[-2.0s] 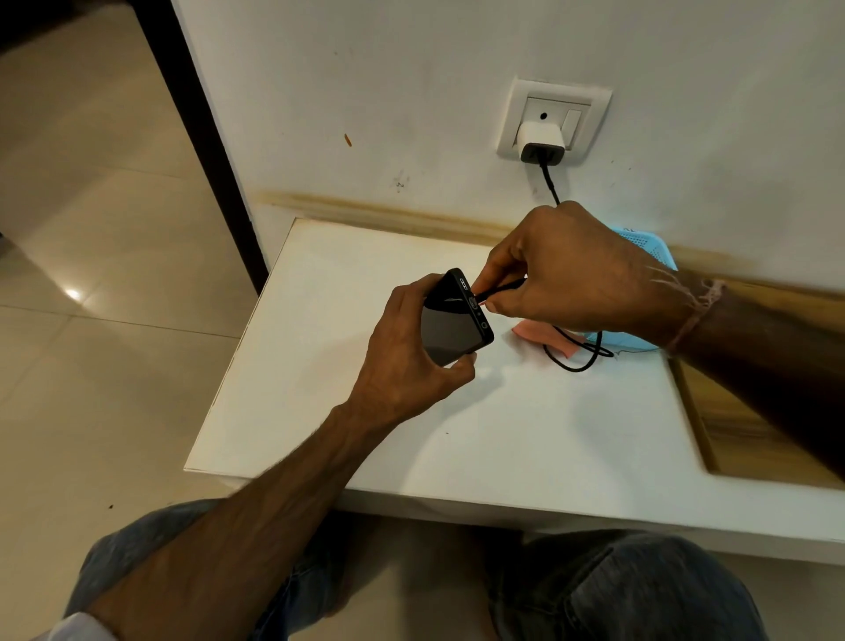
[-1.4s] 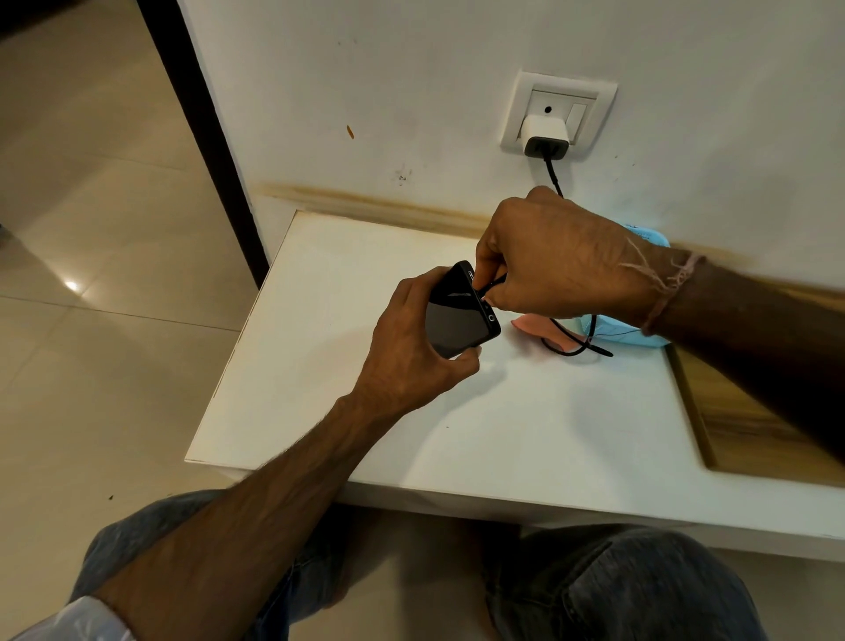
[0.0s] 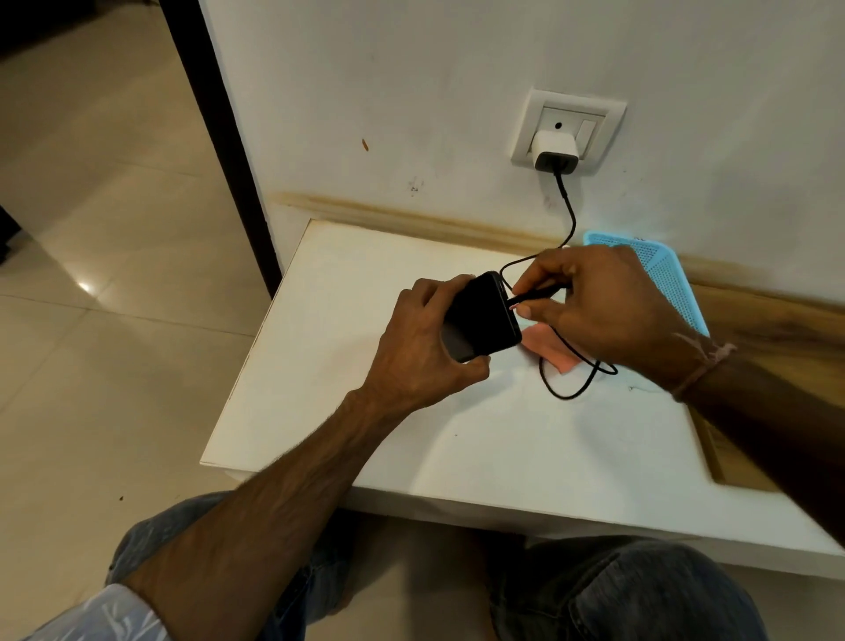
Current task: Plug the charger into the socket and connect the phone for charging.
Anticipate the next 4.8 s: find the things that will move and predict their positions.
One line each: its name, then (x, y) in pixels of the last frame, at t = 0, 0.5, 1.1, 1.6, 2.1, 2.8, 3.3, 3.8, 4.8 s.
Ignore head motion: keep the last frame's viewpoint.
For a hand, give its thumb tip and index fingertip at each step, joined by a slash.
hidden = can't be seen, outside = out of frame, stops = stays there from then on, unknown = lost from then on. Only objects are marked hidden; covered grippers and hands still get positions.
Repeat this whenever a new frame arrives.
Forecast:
black smartphone: (479, 319) (437, 341) (414, 269) (415, 251) (407, 251) stops
black charging cable: (581, 370) (542, 319) (513, 362) (494, 343) (533, 321) (533, 321) (533, 321) (533, 321) (541, 348)
left hand: (481, 360)/(466, 279) (441, 380)/(442, 321) (383, 289)/(381, 243) (380, 270)/(381, 219) (463, 334)/(456, 292) (465, 343)/(457, 296) (464, 343)/(458, 295) (464, 344)/(457, 297) (516, 347)/(511, 349)
right hand: (518, 310)/(519, 298) (449, 382)/(450, 321) (438, 299)/(454, 247) (437, 276)/(453, 224) (466, 269)/(489, 232) (601, 172)/(600, 156) (579, 157)/(570, 154) (585, 177)/(572, 164) (568, 426)/(577, 395)

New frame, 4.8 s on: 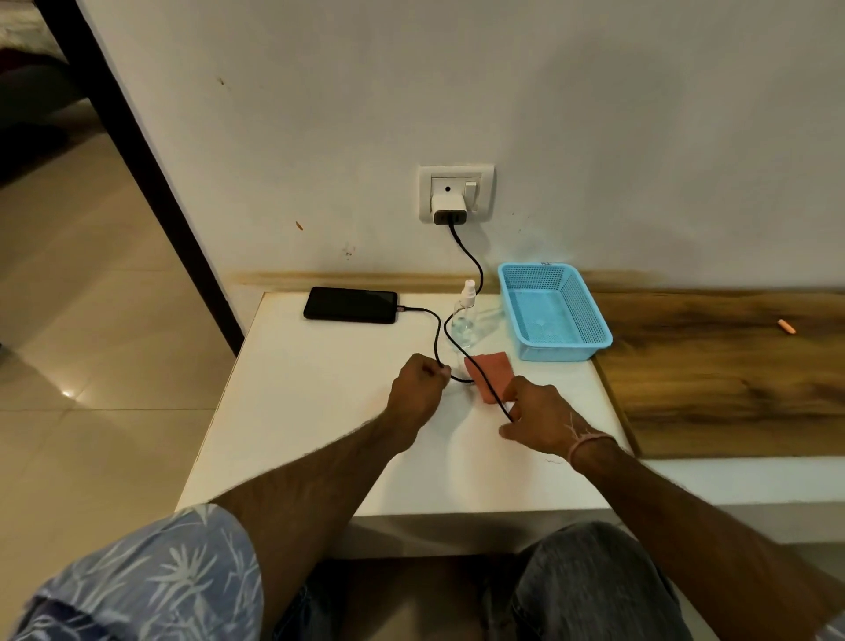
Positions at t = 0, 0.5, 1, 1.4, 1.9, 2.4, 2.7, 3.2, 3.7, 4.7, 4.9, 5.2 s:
black charging cable: (473, 367) (444, 379) (379, 350) (366, 347) (381, 355) (385, 349) (385, 346) (384, 343) (383, 342) (358, 337) (358, 337) (359, 349)
left hand: (444, 370)/(440, 372) (433, 370)/(434, 387) (352, 353)/(365, 348) (350, 341)/(360, 333) (340, 331)/(342, 329) (350, 328)/(345, 285) (348, 325)/(345, 288) (350, 322)/(345, 286) (352, 322)/(344, 287) (319, 304)/(319, 315) (307, 318)/(306, 327) (290, 328)/(290, 321)
right hand: (498, 429)/(504, 401) (449, 407)/(438, 391) (403, 356)/(402, 350) (370, 292)/(366, 292) (396, 319)/(398, 307) (406, 308)/(406, 297) (404, 305)/(404, 299) (404, 300)/(402, 296) (406, 300)/(401, 296) (371, 318)/(374, 310) (381, 330)/(377, 311) (391, 344)/(369, 320)

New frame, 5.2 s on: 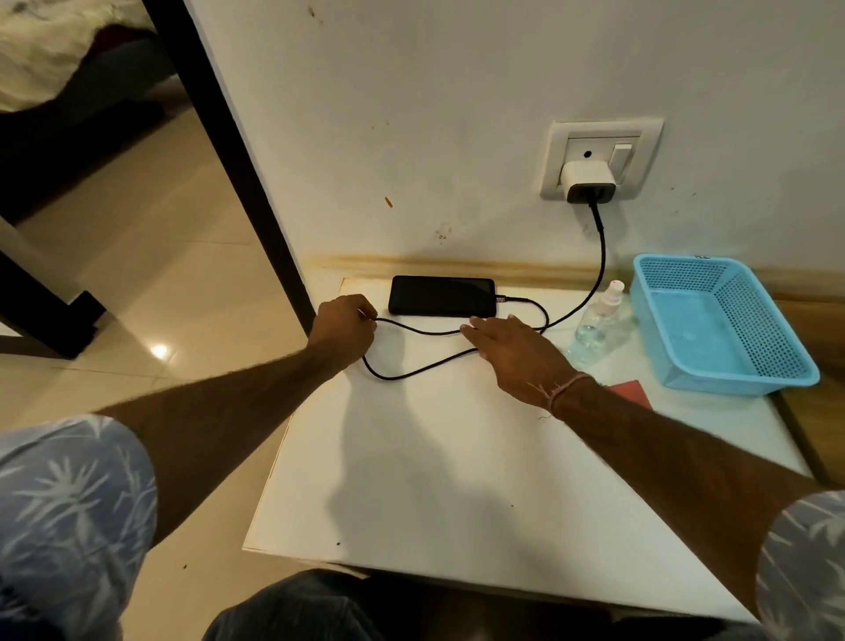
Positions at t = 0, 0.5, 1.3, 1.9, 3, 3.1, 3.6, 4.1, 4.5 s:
black charging cable: (449, 353) (450, 338) (451, 315) (450, 315) (493, 328) stops
small clear spray bottle: (597, 324) (597, 324) (597, 324) (597, 324) (597, 324) (597, 324) (601, 315) (650, 263) (691, 231)
left hand: (373, 324)/(373, 315) (405, 356)/(386, 318) (390, 326)/(381, 304) (390, 326)/(382, 302) (515, 418)/(502, 370) (546, 394)/(528, 353) (588, 346)/(577, 321) (640, 295)/(643, 280) (676, 246)/(665, 249)
right hand: (492, 352)/(466, 320) (474, 335)/(468, 317) (479, 313)/(476, 305) (479, 318)/(472, 305) (562, 397)/(566, 371) (590, 366)/(605, 347) (592, 331)/(601, 317) (637, 292)/(646, 268) (676, 256)/(691, 236)

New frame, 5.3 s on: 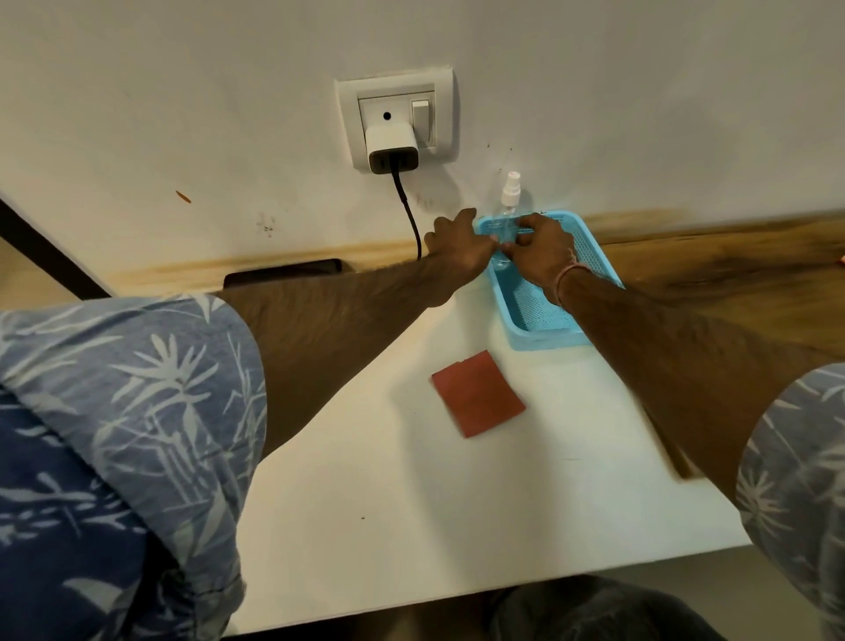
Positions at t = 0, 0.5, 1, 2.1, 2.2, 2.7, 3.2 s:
small red cloth: (478, 394) (485, 399) (461, 388) (539, 256) (536, 261) stops
left hand: (495, 234)/(474, 212) (475, 384)/(449, 353) (452, 378)/(442, 383) (522, 320)/(508, 284) (521, 317)/(505, 284) stops
right hand: (501, 244)/(511, 223) (520, 270)/(530, 250) (476, 413)/(464, 356) (555, 264)/(530, 249) (549, 271)/(527, 256) (528, 275)/(521, 267) (523, 262)/(524, 268)

